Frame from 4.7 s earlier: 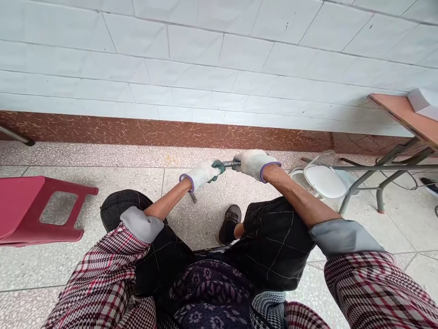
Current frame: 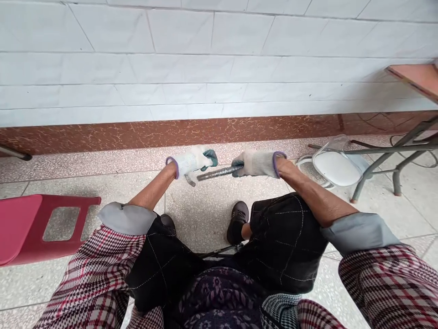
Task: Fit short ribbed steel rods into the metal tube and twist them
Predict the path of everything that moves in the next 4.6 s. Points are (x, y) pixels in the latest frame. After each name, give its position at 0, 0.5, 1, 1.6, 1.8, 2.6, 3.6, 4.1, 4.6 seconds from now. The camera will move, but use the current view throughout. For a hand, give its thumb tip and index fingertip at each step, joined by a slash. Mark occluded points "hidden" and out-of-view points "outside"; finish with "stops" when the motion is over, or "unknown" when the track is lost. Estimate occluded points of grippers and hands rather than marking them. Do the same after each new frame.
wire-wrapped metal tube: (220, 173) (225, 130) (231, 148) (222, 133) (220, 135) (231, 152) (228, 145) (210, 154) (228, 157)
short ribbed steel rod: (189, 179) (189, 179) (189, 179) (202, 188) (200, 187) (198, 192) (195, 191) (207, 202) (203, 199)
left hand: (212, 165)/(216, 163) (220, 154)/(223, 154) (222, 158)/(225, 156) (222, 155)/(227, 153) (223, 158)/(228, 156) (222, 166)/(225, 165) (221, 155)/(224, 156) (217, 158)/(220, 159) (221, 167)/(222, 167)
right hand: (231, 172)/(232, 168) (239, 145)/(239, 148) (238, 155)/(240, 154) (234, 144)/(236, 144) (231, 146)/(235, 145) (233, 156)/(236, 155) (234, 153)/(236, 150) (227, 169)/(229, 168) (229, 160)/(231, 158)

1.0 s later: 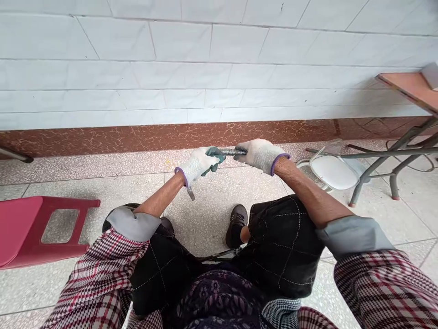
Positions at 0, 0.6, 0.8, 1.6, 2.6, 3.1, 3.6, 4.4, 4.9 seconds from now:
wire-wrapped metal tube: (229, 153) (220, 138) (218, 140) (229, 156) (226, 150) (208, 158) (226, 161) (218, 151) (213, 144)
short ribbed steel rod: (190, 192) (200, 191) (198, 189) (197, 195) (194, 194) (205, 205) (201, 202) (202, 204) (203, 206)
left hand: (221, 162)/(223, 160) (220, 159)/(225, 157) (221, 161)/(226, 160) (220, 169)/(223, 168) (219, 159)/(222, 160) (215, 161)/(218, 163) (219, 170)/(220, 170) (219, 168)/(218, 169) (217, 160)/(221, 161)
right hand: (235, 159)/(237, 158) (232, 148)/(233, 148) (229, 150)/(232, 150) (231, 160)/(234, 159) (232, 157)/(234, 155) (224, 172)/(227, 171) (227, 164)/(229, 162) unknown

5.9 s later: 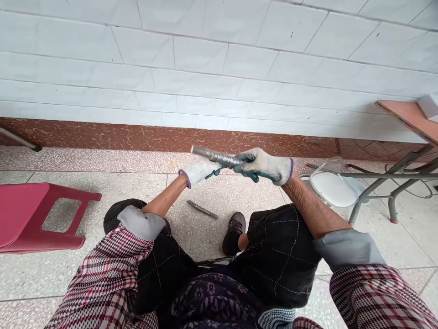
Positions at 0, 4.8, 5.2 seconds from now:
wire-wrapped metal tube: (219, 158) hidden (233, 165)
short ribbed steel rod: (203, 209) (186, 203) (186, 203)

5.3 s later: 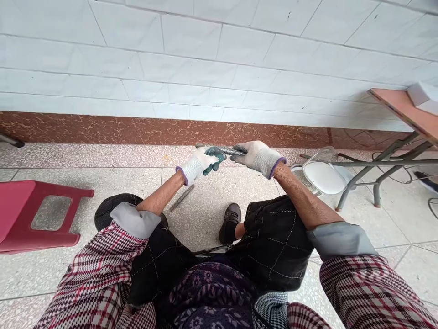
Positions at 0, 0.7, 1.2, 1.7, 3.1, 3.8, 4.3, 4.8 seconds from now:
wire-wrapped metal tube: (223, 150) (213, 135) (212, 135) (212, 136) (227, 154) (210, 184) (193, 123) (203, 174)
short ribbed steel rod: (182, 197) (182, 197) (182, 197) (182, 197) (182, 197) (189, 197) (176, 198) (171, 195)
left hand: (222, 160)/(225, 160) (218, 155)/(227, 141) (217, 149)/(220, 141) (220, 150)/(217, 146) (223, 170)/(225, 169) (201, 171)/(207, 169) (190, 150)/(193, 148) (195, 165)/(200, 162)
right hand: (231, 160)/(234, 159) (228, 152)/(228, 163) (226, 150)/(224, 147) (223, 155)/(222, 153) (235, 164)/(237, 163) (230, 174)/(231, 173) (203, 142)/(206, 143) (209, 159)/(209, 159)

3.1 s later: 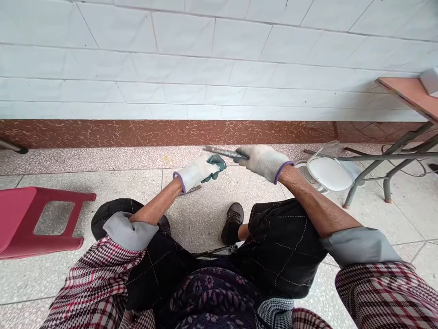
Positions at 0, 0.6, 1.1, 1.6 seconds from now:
wire-wrapped metal tube: (226, 153) (208, 186) (188, 123) (200, 174)
short ribbed steel rod: (190, 190) (188, 198) (176, 199) (170, 197)
left hand: (221, 169)/(224, 169) (198, 172)/(204, 170) (187, 150)/(189, 149) (192, 165)/(197, 162)
right hand: (234, 163)/(236, 161) (228, 175)/(229, 173) (199, 142)/(203, 143) (207, 159)/(207, 159)

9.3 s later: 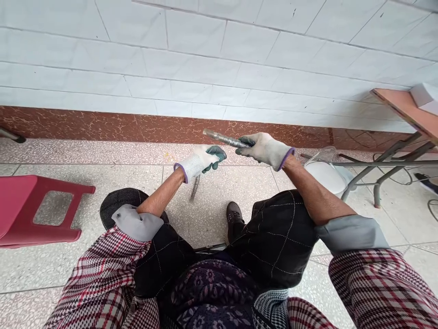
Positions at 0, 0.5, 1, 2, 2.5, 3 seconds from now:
wire-wrapped metal tube: (227, 140) (228, 144) (229, 149) (210, 132) (220, 130) (229, 147)
left hand: (222, 158)/(224, 158) (218, 166)/(223, 166) (218, 156)/(220, 158) (216, 141)/(216, 141) (219, 150)/(219, 149) (220, 158)/(224, 151)

